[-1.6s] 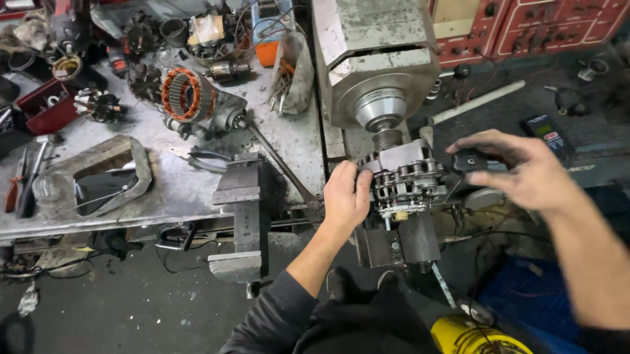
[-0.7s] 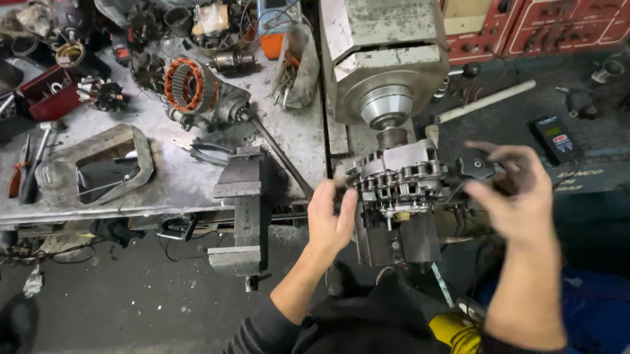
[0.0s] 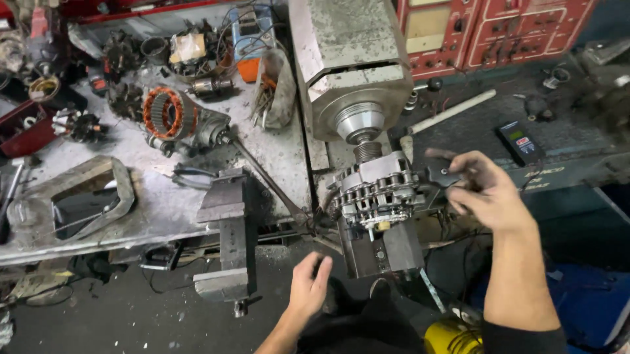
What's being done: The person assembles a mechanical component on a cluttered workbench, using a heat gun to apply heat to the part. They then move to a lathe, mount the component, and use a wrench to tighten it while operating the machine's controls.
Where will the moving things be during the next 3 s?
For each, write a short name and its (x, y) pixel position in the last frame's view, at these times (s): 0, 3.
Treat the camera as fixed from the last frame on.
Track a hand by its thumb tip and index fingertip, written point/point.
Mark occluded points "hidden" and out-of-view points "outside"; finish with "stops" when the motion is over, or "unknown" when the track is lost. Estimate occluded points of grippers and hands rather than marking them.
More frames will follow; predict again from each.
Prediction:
black star-shaped clamp knob: (442, 174) (350, 197)
right hand: (453, 194)/(464, 174) (573, 274)/(566, 279)

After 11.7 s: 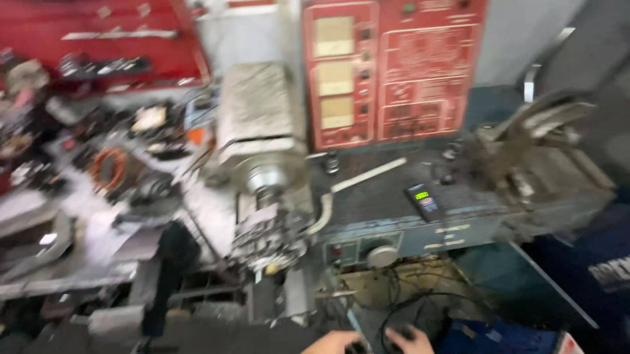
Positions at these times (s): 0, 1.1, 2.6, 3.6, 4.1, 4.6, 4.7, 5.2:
black star-shaped clamp knob: (292, 222) (315, 212) (301, 220) (297, 213) stops
left hand: (360, 351)/(359, 348) outside outside outside (258, 289)/(255, 289) (269, 256)/(261, 256) stops
right hand: (386, 329)/(387, 326) (288, 217)/(305, 216) (303, 236)/(299, 201) (372, 203)/(373, 202) (336, 266)/(344, 272) (338, 252)/(333, 267) (339, 251)/(336, 266) (331, 254)/(330, 266)

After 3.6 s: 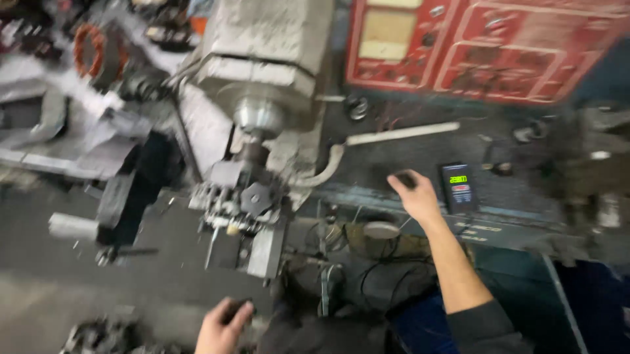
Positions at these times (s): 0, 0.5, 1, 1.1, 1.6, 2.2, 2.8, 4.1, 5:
metal crank handle: hidden hidden hidden hidden hidden hidden hidden (260, 264) (226, 229)
left hand: (249, 308)/(245, 309) (210, 251)/(215, 243) (231, 220)/(230, 212) (230, 220)/(227, 211) (232, 221)/(231, 213) (230, 225)/(230, 214) (229, 229)/(233, 223) (270, 262)/(258, 251) (227, 245)/(229, 230)
right hand: (385, 182)/(389, 178) (328, 225)/(336, 231) (335, 211)/(327, 222) (338, 209)/(332, 221) (325, 214)/(322, 223) (268, 204)/(254, 176) (248, 198)/(267, 202) (240, 222)/(249, 182) (247, 221)/(265, 181)

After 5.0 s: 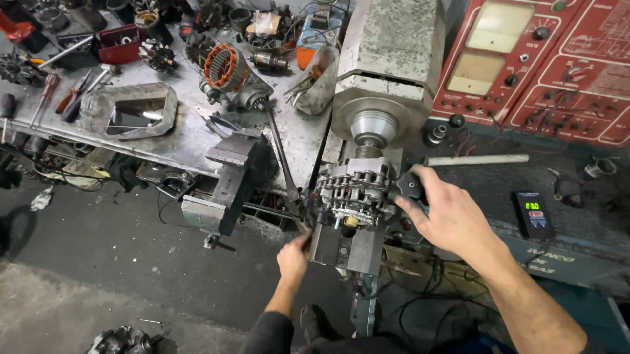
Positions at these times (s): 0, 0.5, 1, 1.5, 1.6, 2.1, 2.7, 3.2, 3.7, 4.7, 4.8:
metal crank handle: (304, 231) (335, 268) (302, 228) (310, 238) (319, 263) (330, 269) (333, 269) (326, 268) stops
left hand: (307, 245)/(309, 231) (346, 270)/(332, 266) (311, 244)/(312, 236) (317, 253)/(316, 245) (325, 263)/(320, 262) (340, 272)/(332, 269) (339, 265)/(339, 262) (339, 267)/(338, 262) (332, 272)/(334, 264) (334, 268)/(335, 263) (337, 265)/(336, 262)
right hand: (400, 201)/(415, 168) (399, 200)/(414, 170) (401, 200)/(417, 169) (401, 200)/(417, 171) (401, 200)/(416, 171) (398, 201)/(415, 170) (393, 194)/(421, 174) (412, 227)/(422, 226) (403, 233)/(413, 243) (408, 244)/(410, 245) (415, 227)/(419, 225)

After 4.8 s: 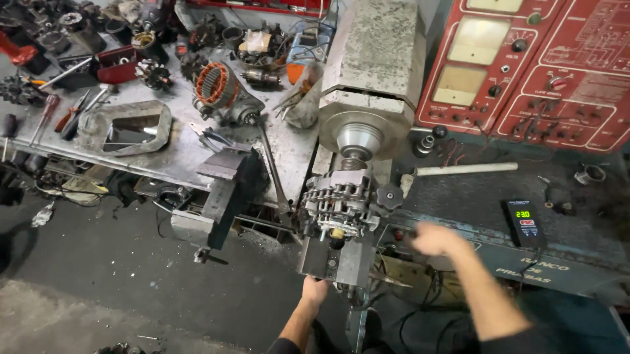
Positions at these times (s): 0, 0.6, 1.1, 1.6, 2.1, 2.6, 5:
black star-shaped clamp knob: (390, 197) (381, 199) (390, 193) (395, 195) (391, 198) (390, 198) (366, 214)
left hand: (330, 277)/(329, 274) (332, 277)/(330, 270) (332, 277)/(333, 271) (331, 277)/(327, 269) (331, 257)/(324, 244) (341, 244)/(344, 222) (364, 315)/(362, 304)
right hand: (406, 237)/(411, 235) (373, 198)/(393, 196) (372, 205)/(394, 186) (381, 214)/(391, 182) (379, 215)/(391, 183) (377, 214)/(388, 183) (580, 288)/(592, 274)

